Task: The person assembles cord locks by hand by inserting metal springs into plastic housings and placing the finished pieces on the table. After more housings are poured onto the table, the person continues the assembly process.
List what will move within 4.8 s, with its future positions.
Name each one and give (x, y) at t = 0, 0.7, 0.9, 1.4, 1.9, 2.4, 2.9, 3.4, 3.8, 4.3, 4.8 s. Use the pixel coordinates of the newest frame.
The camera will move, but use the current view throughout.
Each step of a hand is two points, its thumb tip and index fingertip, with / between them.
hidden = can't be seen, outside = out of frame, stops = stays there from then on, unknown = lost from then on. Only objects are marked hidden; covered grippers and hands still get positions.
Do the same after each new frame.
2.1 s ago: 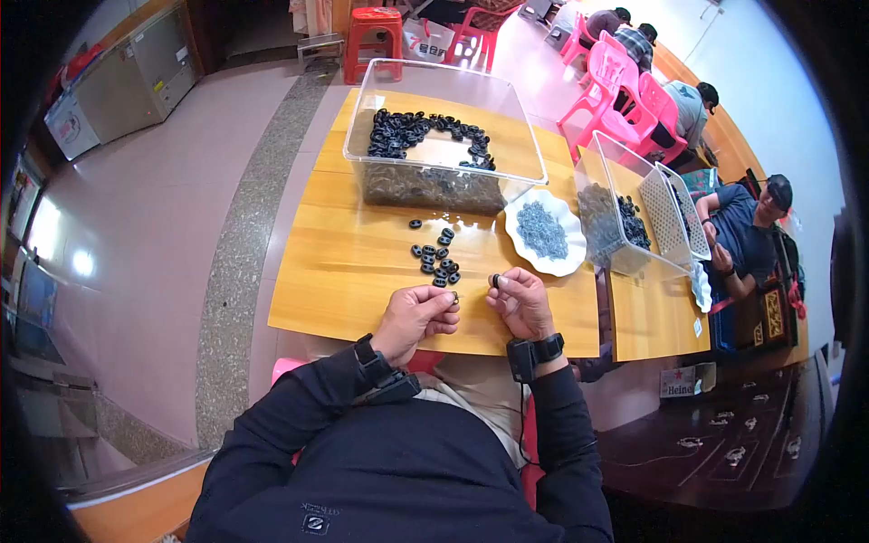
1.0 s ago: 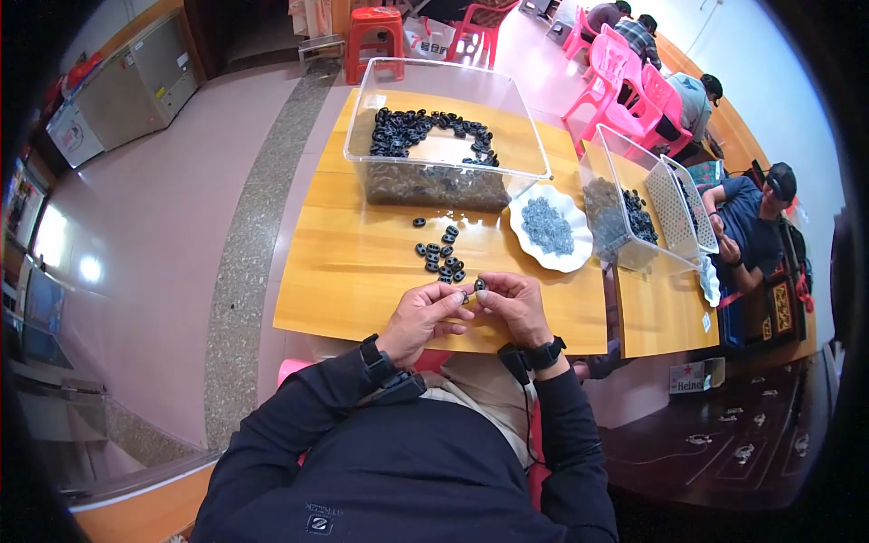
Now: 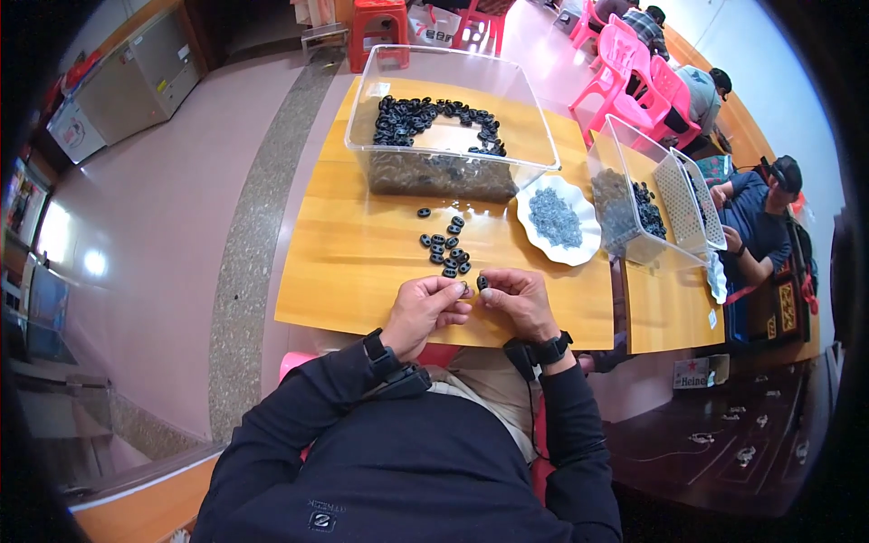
right hand: (487, 289)/(482, 273) (484, 295)/(478, 275) (483, 295)/(480, 276) (486, 294)/(480, 276) (483, 296)/(479, 278) (481, 298)/(476, 280) (480, 300)/(475, 283) (480, 305)/(475, 286) (476, 300)/(469, 283) (481, 292)/(472, 278) (664, 203)/(666, 198)

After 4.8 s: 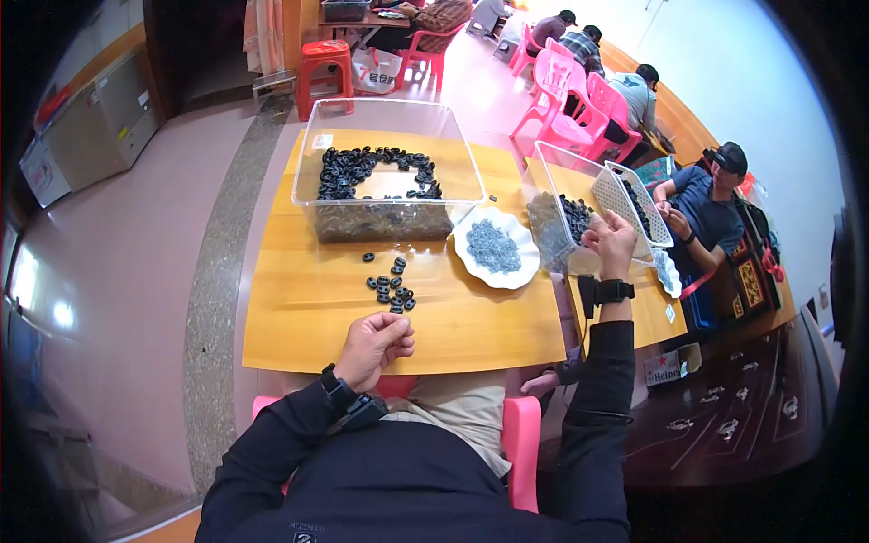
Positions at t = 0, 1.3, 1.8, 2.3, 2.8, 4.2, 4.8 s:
left hand: (403, 320)/(407, 325) (382, 306)/(386, 304) (366, 297)/(368, 294) stops
right hand: (595, 215)/(597, 211) (423, 291)/(425, 291) (413, 287)/(407, 281) (415, 287)/(408, 283) (417, 308)/(411, 302) (413, 283)/(415, 281) (395, 299)/(394, 304)

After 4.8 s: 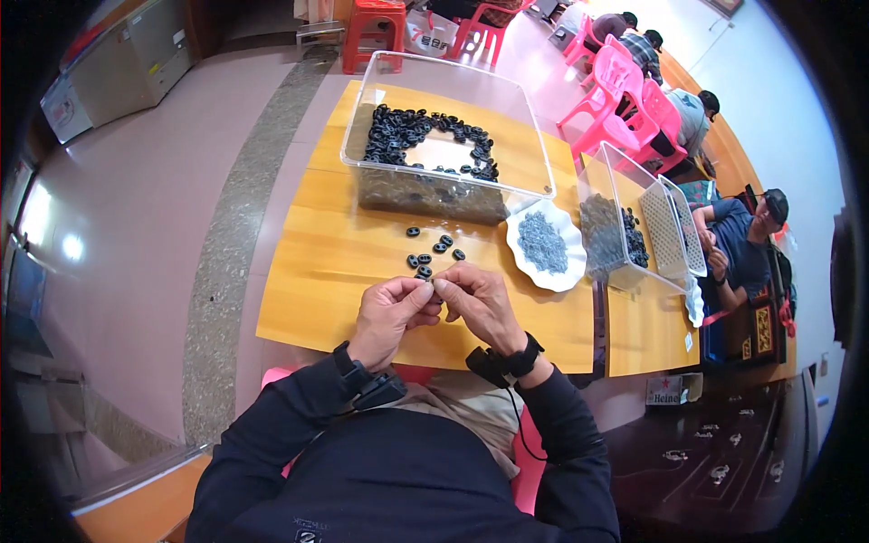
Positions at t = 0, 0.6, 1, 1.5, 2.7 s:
small dark cord lock plunger: (432, 281) hidden hidden hidden (445, 302)
left hand: (425, 287)/(432, 289) (429, 296)/(431, 285) (428, 296)/(431, 288) (429, 297)/(432, 290) (435, 304)/(441, 295)
right hand: (441, 285)/(437, 289) (527, 278)/(533, 265) (523, 277)/(529, 265) (525, 281)/(529, 273) (456, 303)/(448, 300)

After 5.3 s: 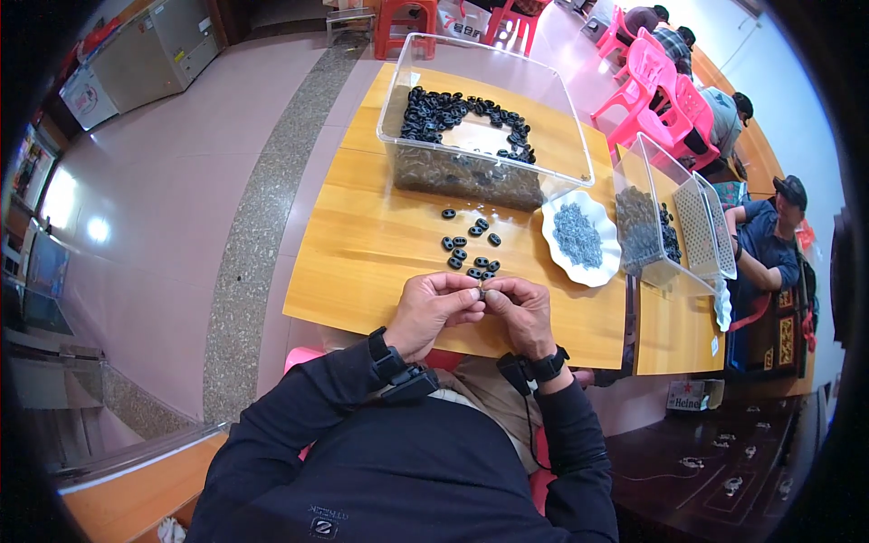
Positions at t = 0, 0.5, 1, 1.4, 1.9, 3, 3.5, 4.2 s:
black oval cord lock housing: (493, 266) (493, 266) (493, 266) (493, 266) (493, 266) (493, 267) (515, 264) (512, 272)
right hand: (490, 294)/(484, 288) (487, 296)/(482, 291) (491, 291)/(484, 288) (490, 294)/(484, 290) (488, 291)/(482, 288) (498, 271)/(496, 262) (522, 265)/(514, 264) (522, 277)/(515, 260)

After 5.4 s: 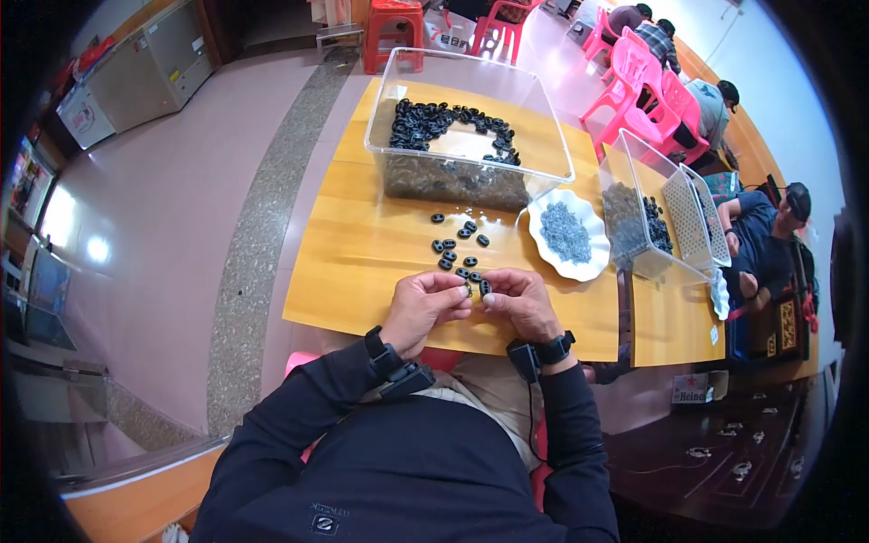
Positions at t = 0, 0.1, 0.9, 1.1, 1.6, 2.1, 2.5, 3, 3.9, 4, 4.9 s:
black oval cord lock housing: (485, 288) (485, 288) (480, 292) (478, 294) (479, 295) (480, 296) (481, 298) (481, 299) (484, 284) (535, 256) hidden
left hand: (462, 288)/(463, 282) (461, 288)/(462, 282) (463, 291)/(466, 286) (466, 294)/(469, 290) (465, 293)/(468, 289) (466, 294)/(469, 292) (467, 296)/(468, 296) (472, 295)/(472, 295) (465, 288)/(465, 288) (456, 280)/(458, 283) (413, 243)/(421, 252)
right hand: (488, 297)/(481, 277) (488, 297)/(481, 277) (484, 302)/(476, 282) (483, 302)/(474, 282) (482, 305)/(475, 286) (482, 307)/(476, 288) (483, 307)/(477, 288) (482, 307)/(475, 286) (496, 291)/(489, 272) (540, 267)/(538, 249) (497, 257)/(497, 249)

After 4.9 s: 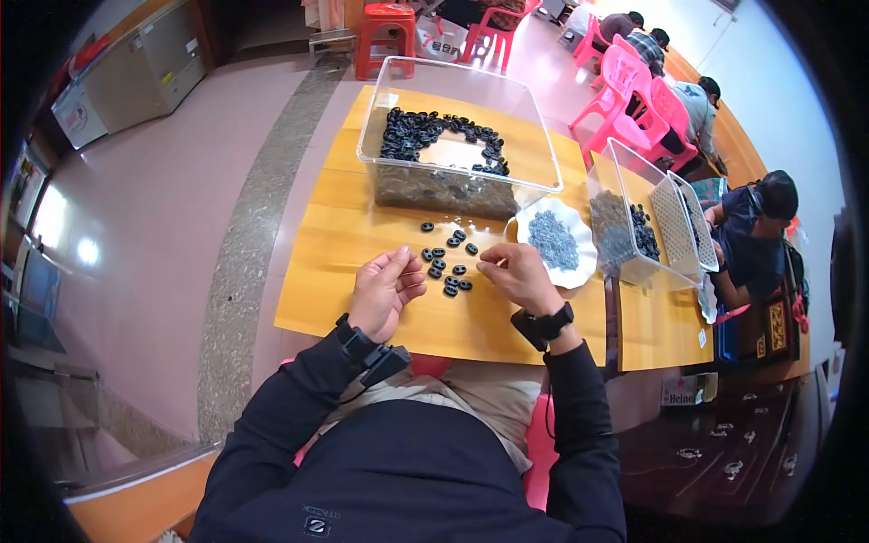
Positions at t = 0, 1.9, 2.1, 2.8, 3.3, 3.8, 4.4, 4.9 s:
left hand: (404, 251)/(412, 261) (399, 248)/(407, 259) (399, 250)/(407, 260) (402, 254)/(410, 262) (403, 253)/(412, 263) (411, 266)/(418, 277) (413, 269)/(421, 281) (415, 271)/(424, 281)
right hand: (486, 264)/(486, 257) (479, 278)/(480, 270) (476, 282)/(477, 274) (467, 293)/(459, 281) (475, 276)/(472, 267) (502, 103)/(504, 99) (496, 151)/(497, 151) (489, 161)/(495, 156)

